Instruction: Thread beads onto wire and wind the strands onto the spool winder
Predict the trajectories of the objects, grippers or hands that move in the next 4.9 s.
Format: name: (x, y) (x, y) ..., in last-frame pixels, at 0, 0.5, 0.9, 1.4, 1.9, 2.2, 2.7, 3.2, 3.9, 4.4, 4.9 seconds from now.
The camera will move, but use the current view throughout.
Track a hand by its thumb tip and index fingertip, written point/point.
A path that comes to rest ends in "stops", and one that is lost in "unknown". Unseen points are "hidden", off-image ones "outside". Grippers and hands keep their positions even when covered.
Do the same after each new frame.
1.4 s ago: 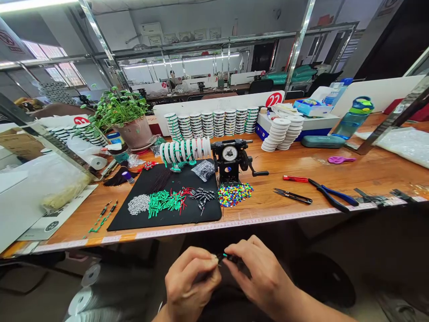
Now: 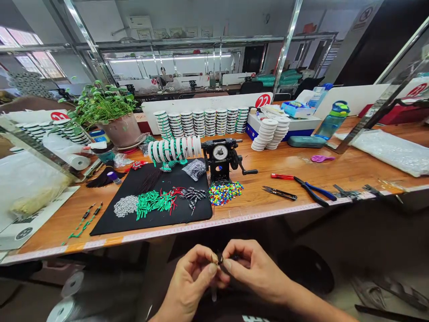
green and black beaded strand: (220, 259) (219, 262) (214, 258) (213, 256) (209, 265) (209, 267) (211, 271) (212, 271) (215, 264) (221, 261) (217, 259)
blue-handled pliers: (312, 189) (312, 189) (314, 183) (241, 275) (238, 277) (239, 277) (241, 277) (242, 278) (239, 279) (239, 281) (236, 283)
clear-handled threading needle: (214, 291) (225, 287) hidden hidden hidden hidden hidden hidden hidden hidden hidden
left hand: (220, 266)/(218, 266) (216, 270)/(216, 275) (208, 269)/(212, 274) (202, 271)/(205, 274) (201, 274)/(208, 282) (201, 275)/(209, 283) (201, 275)/(210, 283) (204, 275)/(211, 281) (206, 272)/(214, 278) (206, 278)/(211, 287) (205, 274)/(210, 282)
right hand: (219, 265)/(224, 268) (282, 195)/(283, 191) (308, 186)/(315, 194) (247, 278)/(260, 300) (239, 281)/(256, 298) (241, 279)/(257, 295) (245, 275)/(257, 292) (243, 272)/(255, 289) (237, 291)/(251, 311) (241, 293)/(251, 312) (240, 296)/outside

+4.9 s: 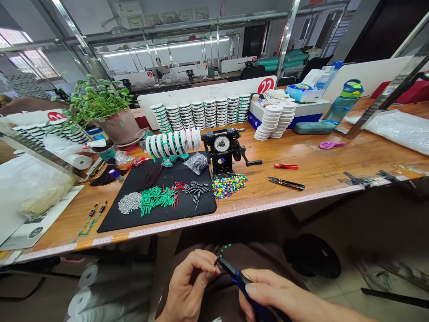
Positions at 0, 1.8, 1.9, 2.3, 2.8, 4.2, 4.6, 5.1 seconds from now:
green and black beaded strand: (221, 253) hidden (220, 240) (217, 245) (223, 256) hidden (237, 279) (243, 283)
blue-handled pliers: (241, 281) (318, 161) (321, 171) stops
black thread snips: (286, 183) (286, 183) (286, 183) (275, 190) (234, 261) (271, 184) stops
red lighter: (286, 165) (286, 165) (286, 165) (286, 165) (286, 165) (279, 160) (246, 227) (237, 256)
clear-handled threading needle: hidden hidden (229, 269) (222, 266) (230, 272) hidden (234, 285) (240, 285)
right hand: (246, 291)/(254, 317) (301, 166)/(306, 168) (290, 175)/(291, 171) (277, 190)/(269, 192) (239, 259)/(244, 278) (284, 162)/(278, 162) (247, 224)/(241, 239) (235, 240)/(234, 265)

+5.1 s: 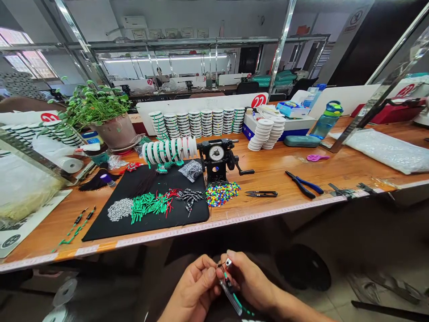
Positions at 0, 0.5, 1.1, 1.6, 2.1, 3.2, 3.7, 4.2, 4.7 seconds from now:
green and black beaded strand: (234, 295) (233, 293) (233, 293) (234, 291) (225, 268) (225, 238) (219, 243) (216, 258) (219, 256)
red lighter: (228, 267) (227, 266) (227, 266) (227, 265) (269, 171) (276, 173) stops
clear-handled threading needle: (231, 298) (231, 296) (231, 295) (231, 293) (224, 280) hidden (163, 187) stops
left hand: (217, 269)/(215, 276) (219, 269)/(216, 276) (219, 268)/(217, 276) (218, 268)/(215, 273) (212, 263)/(211, 267) (158, 198)/(163, 199) (167, 197)/(169, 194) (220, 259)/(218, 259) (216, 258)/(218, 258)
right hand: (227, 250)/(226, 278) (226, 252)/(226, 277) (225, 252)/(225, 276) (227, 248)/(228, 276) (266, 169)/(268, 172) (231, 242)/(229, 241) (229, 244)/(225, 243) (226, 256)/(223, 262) (227, 257)/(222, 260)

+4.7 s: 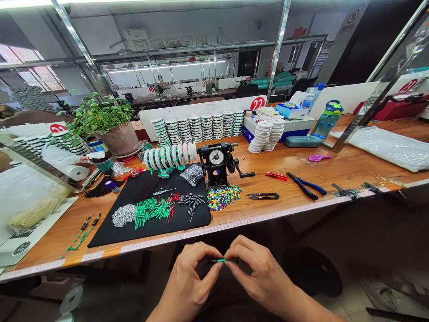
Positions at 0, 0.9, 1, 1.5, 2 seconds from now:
green and black beaded strand: (221, 260) (230, 263) (228, 264) (227, 256) hidden
right hand: (230, 261)/(225, 264) (236, 264)/(232, 268) (233, 265)/(229, 268) (231, 261)/(226, 259) (217, 272)/(221, 275)

